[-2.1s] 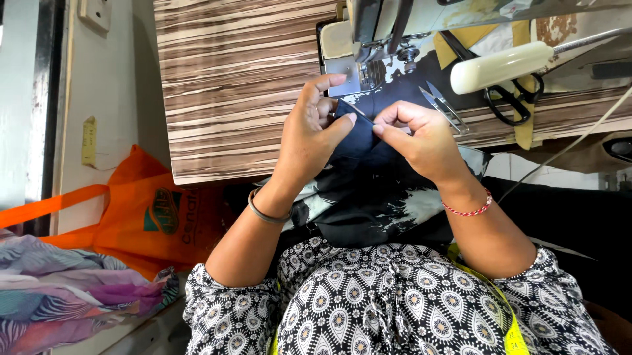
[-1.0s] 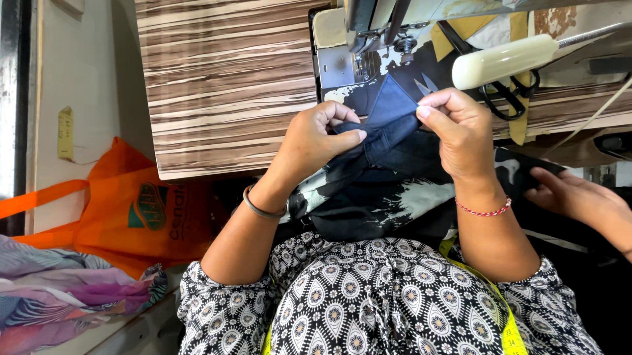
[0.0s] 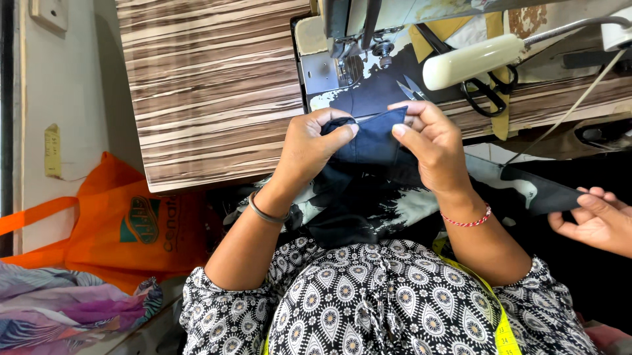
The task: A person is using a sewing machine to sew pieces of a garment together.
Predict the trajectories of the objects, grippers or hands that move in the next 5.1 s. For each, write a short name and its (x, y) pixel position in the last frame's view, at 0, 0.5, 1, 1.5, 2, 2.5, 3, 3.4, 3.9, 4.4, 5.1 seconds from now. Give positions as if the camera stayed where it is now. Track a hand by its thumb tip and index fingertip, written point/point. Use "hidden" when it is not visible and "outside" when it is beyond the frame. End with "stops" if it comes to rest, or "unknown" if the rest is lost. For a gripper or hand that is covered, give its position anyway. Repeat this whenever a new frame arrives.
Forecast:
dark navy garment with white print: (367, 185) (371, 184) (354, 173) (355, 181) (370, 186) (367, 187) (367, 189) (371, 188) (373, 186) (378, 184) (377, 189)
small metal thread snips: (416, 94) (416, 94) (416, 94) (416, 94) (416, 94) (416, 94) (416, 94) (416, 94) hidden hidden (441, 116)
left hand: (354, 127)/(358, 119) (355, 125)/(357, 117) (320, 105)/(321, 100) (331, 117)/(332, 110) (348, 126)/(349, 119) (345, 125)/(348, 118) (355, 134)/(354, 126) (353, 135)/(356, 127) (351, 125)/(353, 119) (350, 123)/(352, 117) (361, 128)/(362, 122)
right hand: (398, 128)/(397, 110) (402, 108)/(397, 105) (368, 137)/(369, 141) (362, 142)/(369, 144) (397, 120)/(396, 120) (413, 107)/(408, 92) (385, 120)/(385, 103) (397, 104)/(385, 114) (404, 115)/(402, 106) (434, 103)/(421, 93) (400, 117)/(398, 108)

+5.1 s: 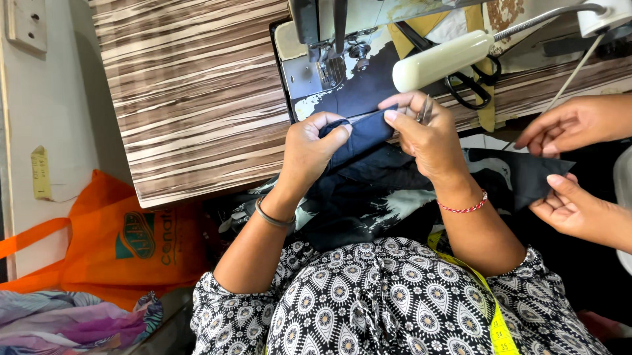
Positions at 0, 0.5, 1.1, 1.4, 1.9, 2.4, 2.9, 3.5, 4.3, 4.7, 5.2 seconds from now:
dark navy garment with white print: (367, 187) (357, 188) (355, 192) stops
small metal thread snips: (425, 110) (398, 113) (371, 127) (370, 128) (370, 129) (371, 127) (371, 128) (370, 128) (375, 127) (381, 124) (373, 128)
right hand: (386, 114)/(383, 105) (389, 116)/(395, 95) (365, 131)/(369, 121) (366, 132)/(370, 123) (366, 132)/(368, 122) (368, 131)/(370, 120) (366, 130)/(369, 121) (366, 131)/(368, 119) (371, 128)/(371, 113) (390, 125)/(379, 122) (374, 130)/(372, 126)

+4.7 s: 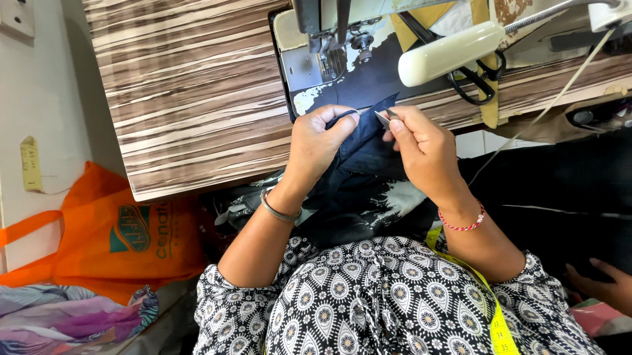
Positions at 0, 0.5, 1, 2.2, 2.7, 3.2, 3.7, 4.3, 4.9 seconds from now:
dark navy garment with white print: (361, 187) (359, 190) (359, 189) (363, 187) (387, 182) (434, 152) (473, 167) (576, 157) hidden
small metal thread snips: (386, 119) (377, 123) (378, 124) (418, 114) (541, 125) (587, 160) (630, 193) (518, 118) (428, 59)
left hand: (353, 117)/(358, 112) (357, 117)/(362, 114) (357, 117)/(362, 114) (358, 122)/(363, 120) (380, 158)/(375, 154) (325, 227)/(306, 165) (389, 239)/(413, 198) (196, 128)/(145, 107) (232, 156)/(219, 147)
right hand: (394, 120)/(383, 117) (377, 126)/(375, 122) (379, 126)/(377, 124) (412, 112)/(418, 87) (491, 121)/(493, 111) outside (538, 171)/(546, 167) (368, 67)/(386, 34) (362, 67)/(351, 64)

